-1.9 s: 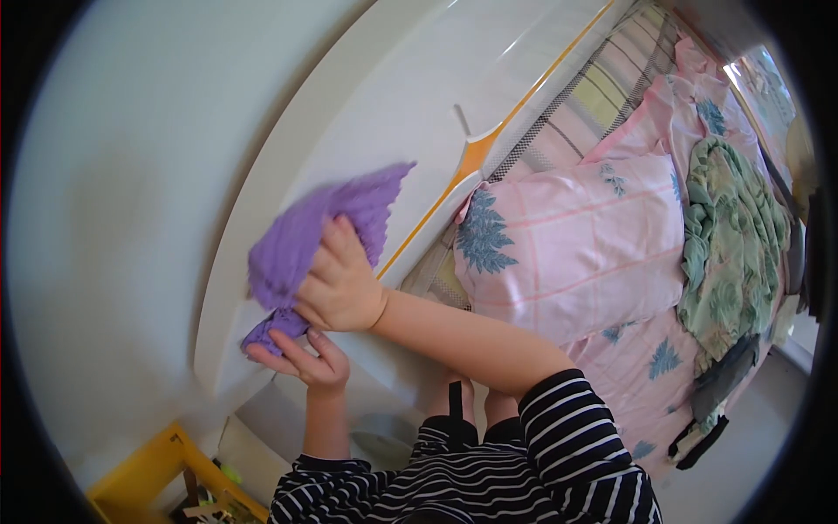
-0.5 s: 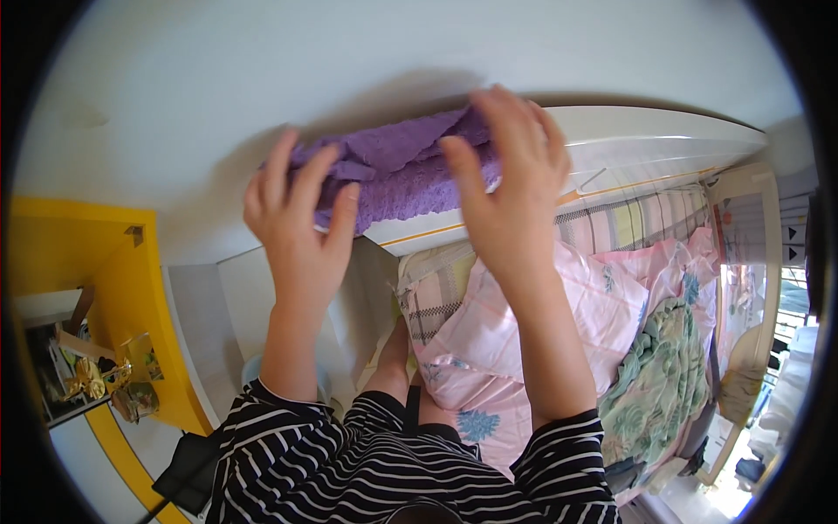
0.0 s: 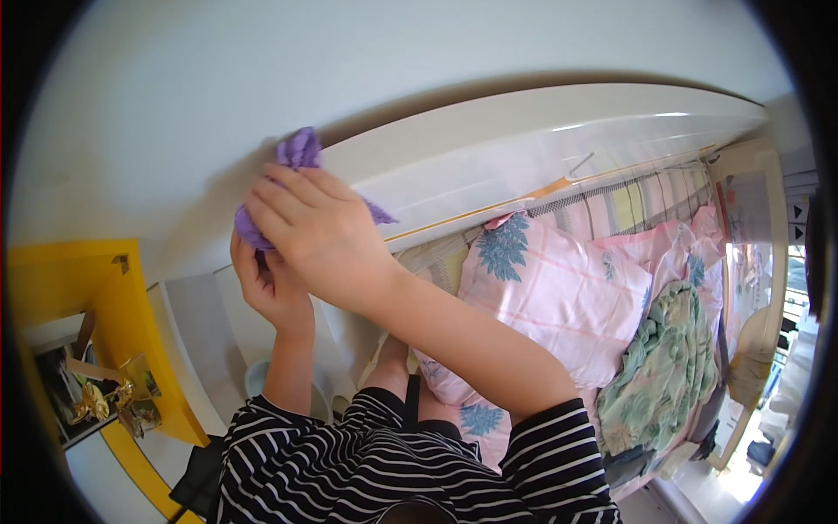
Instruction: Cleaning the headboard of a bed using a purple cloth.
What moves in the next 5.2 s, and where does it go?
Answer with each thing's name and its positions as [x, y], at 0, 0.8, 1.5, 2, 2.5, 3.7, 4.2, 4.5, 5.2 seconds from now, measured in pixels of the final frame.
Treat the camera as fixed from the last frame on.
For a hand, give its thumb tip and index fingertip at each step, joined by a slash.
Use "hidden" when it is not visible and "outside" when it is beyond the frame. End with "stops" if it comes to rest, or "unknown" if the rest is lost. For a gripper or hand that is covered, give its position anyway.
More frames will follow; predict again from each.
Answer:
purple cloth: [296, 164] [386, 160] [445, 155] [402, 149] [358, 144] [389, 291] [383, 168] [374, 160] [464, 142]
left hand: [273, 242]/[255, 215] [431, 210]/[450, 177] [345, 170]/[334, 125] [371, 199]/[375, 155] [350, 217]/[360, 152] [358, 289]/[364, 266] [324, 242]/[313, 204] [346, 222]/[348, 199] [431, 196]/[441, 167]
right hand: [271, 236]/[251, 197] [508, 202]/[493, 163] [561, 112]/[589, 91] [434, 146]/[427, 125] [394, 180]/[386, 148] [404, 277]/[405, 262] [445, 196]/[466, 166] [366, 208]/[357, 183] [441, 172]/[454, 145]

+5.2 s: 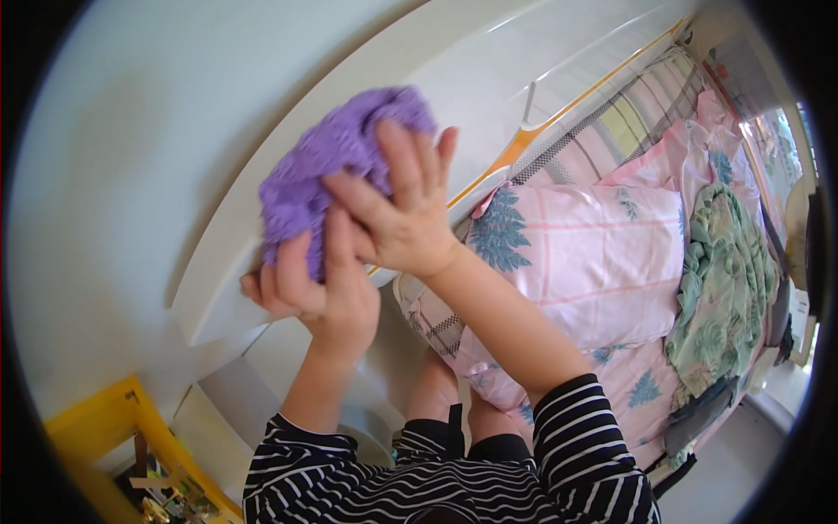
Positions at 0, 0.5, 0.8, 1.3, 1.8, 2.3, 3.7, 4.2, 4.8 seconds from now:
purple cloth: [338, 160] [298, 238] [383, 75] [419, 177] [432, 144] [421, 128] [346, 294] [361, 344] [324, 283]
left hand: [336, 242]/[322, 207] [315, 292]/[264, 277] [379, 166]/[363, 116] [398, 240]/[406, 205] [428, 224]/[417, 189] [418, 200]/[406, 162] [329, 329]/[331, 309] [291, 368]/[291, 354] [316, 317]/[303, 305]
right hand: [330, 210]/[315, 176] [306, 283]/[281, 265] [360, 142]/[367, 73] [410, 204]/[417, 169] [426, 187]/[441, 145] [433, 173]/[440, 122] [353, 305]/[363, 274] [397, 330]/[383, 296] [327, 291]/[313, 281]

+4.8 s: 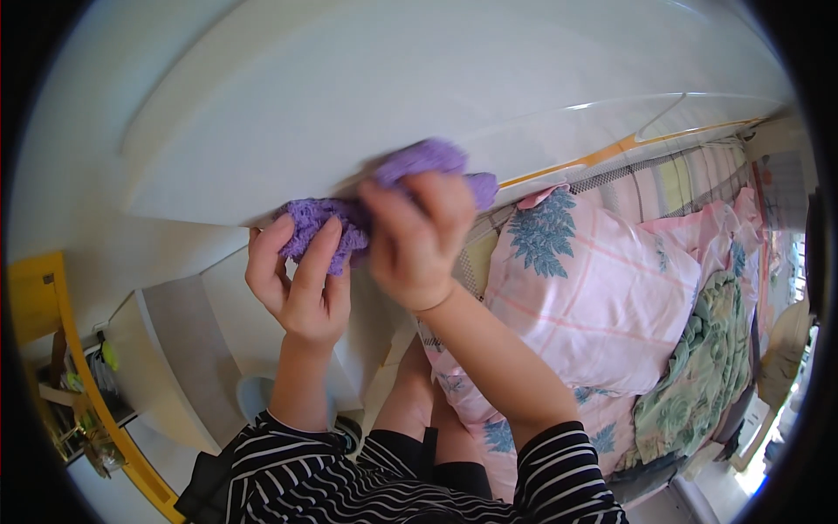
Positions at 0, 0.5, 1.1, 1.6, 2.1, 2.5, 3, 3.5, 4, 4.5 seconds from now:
purple cloth: [367, 203] [333, 213] [407, 211] [519, 169] [540, 161] [499, 185] [553, 174] [520, 186] [537, 179] [443, 211]
left hand: [329, 250]/[323, 225] [326, 261]/[263, 247] [372, 254]/[362, 229] [485, 204]/[513, 185] [520, 183]/[548, 173] [474, 217]/[488, 200] [538, 195]/[560, 188] [499, 221]/[512, 204] [510, 202]/[532, 194] [409, 242]/[414, 221]
right hand: [365, 217]/[366, 189] [344, 243]/[310, 231] [393, 237]/[415, 190] [495, 171]/[564, 157] [502, 161]/[555, 132] [477, 201]/[528, 169] [533, 168]/[574, 167] [495, 185]/[558, 172] [515, 176]/[567, 156] [429, 224]/[466, 196]

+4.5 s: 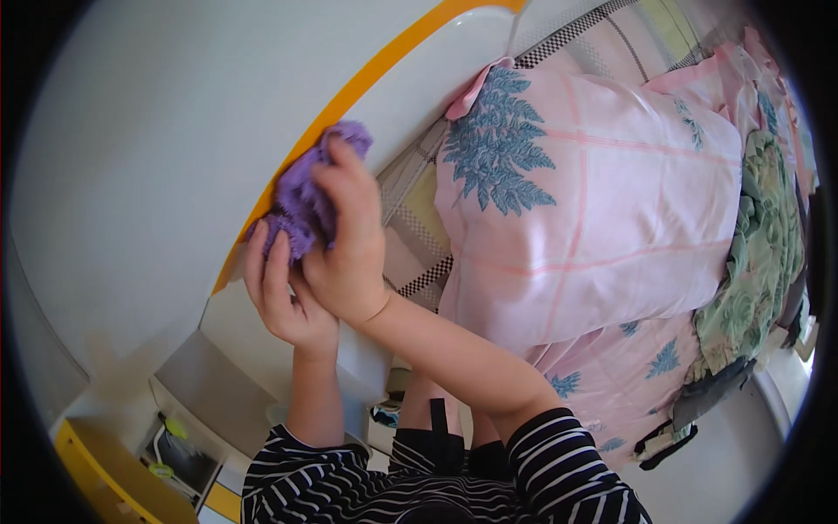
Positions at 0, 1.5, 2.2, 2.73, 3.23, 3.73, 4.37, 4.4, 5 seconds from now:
purple cloth: [305, 194] [293, 284] [344, 209] [356, 175] [419, 110] [444, 104] [436, 103] [435, 103] [291, 204]
left hand: [285, 255]/[271, 229] [238, 317]/[232, 293] [316, 243]/[307, 229] [340, 218]/[320, 201] [396, 159]/[381, 144] [436, 130]/[418, 116] [422, 156]/[404, 139] [427, 159]/[409, 142] [270, 265]/[266, 232]
right hand: [299, 219]/[314, 161] [325, 255]/[335, 230] [344, 193]/[390, 152] [356, 154]/[416, 104] [417, 78]/[488, 27] [467, 65]/[511, 51] [459, 53]/[497, 21] [461, 52]/[497, 19] [303, 221]/[284, 193]

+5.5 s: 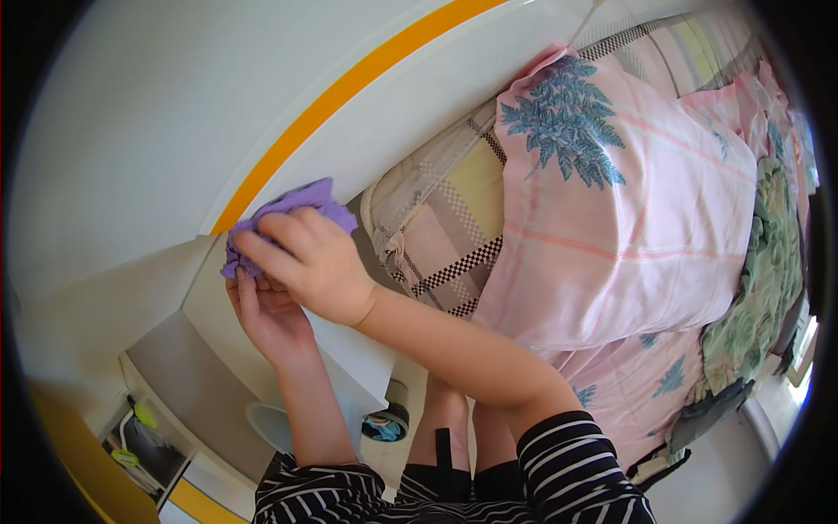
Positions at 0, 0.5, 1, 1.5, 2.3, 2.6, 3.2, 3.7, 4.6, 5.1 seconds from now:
purple cloth: [291, 212] [344, 249] [351, 182] [395, 202] [432, 141] [474, 114] [538, 61] [432, 70] [540, 55] [475, 105]
left hand: [232, 275]/[237, 249] [263, 266]/[272, 241] [294, 210]/[273, 208] [335, 220]/[340, 212] [397, 162]/[415, 155] [443, 128]/[447, 121] [499, 72]/[498, 66] [378, 135]/[422, 103] [516, 69]/[517, 59] [435, 129]/[441, 119]
right hand: [264, 265]/[241, 235] [373, 215]/[360, 207] [372, 149]/[395, 135] [420, 169]/[430, 155] [432, 140]/[469, 113] [488, 103]/[507, 86] [546, 51]/[560, 40] [438, 105]/[457, 46] [558, 41]/[564, 33] [490, 90]/[506, 80]

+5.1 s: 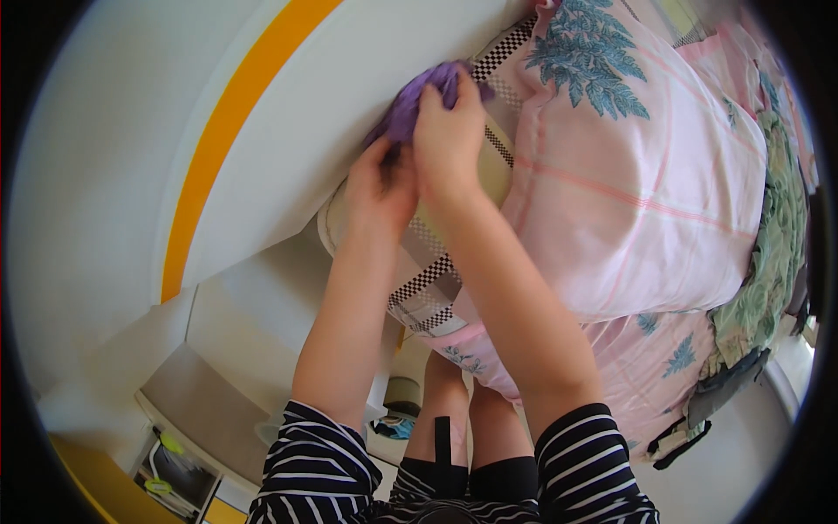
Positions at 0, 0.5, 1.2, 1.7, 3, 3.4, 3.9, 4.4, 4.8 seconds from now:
purple cloth: [416, 102] [304, 234] [232, 244] [270, 190] [190, 304] [201, 220] [381, 5] [479, 2] [431, 90]
left hand: [380, 136]/[387, 123] [273, 256]/[280, 243] [218, 280]/[228, 250] [237, 243]/[250, 218] [185, 336]/[187, 300] [185, 327]/[161, 270] [364, 73]/[369, 30] [488, 49]/[492, 13] [424, 134]/[430, 115]
right hand: [424, 85]/[446, 68] [301, 227]/[331, 196] [220, 239]/[225, 209] [263, 148]/[287, 124] [191, 340]/[166, 316] [239, 181]/[260, 110] outside outside [450, 75]/[465, 52]

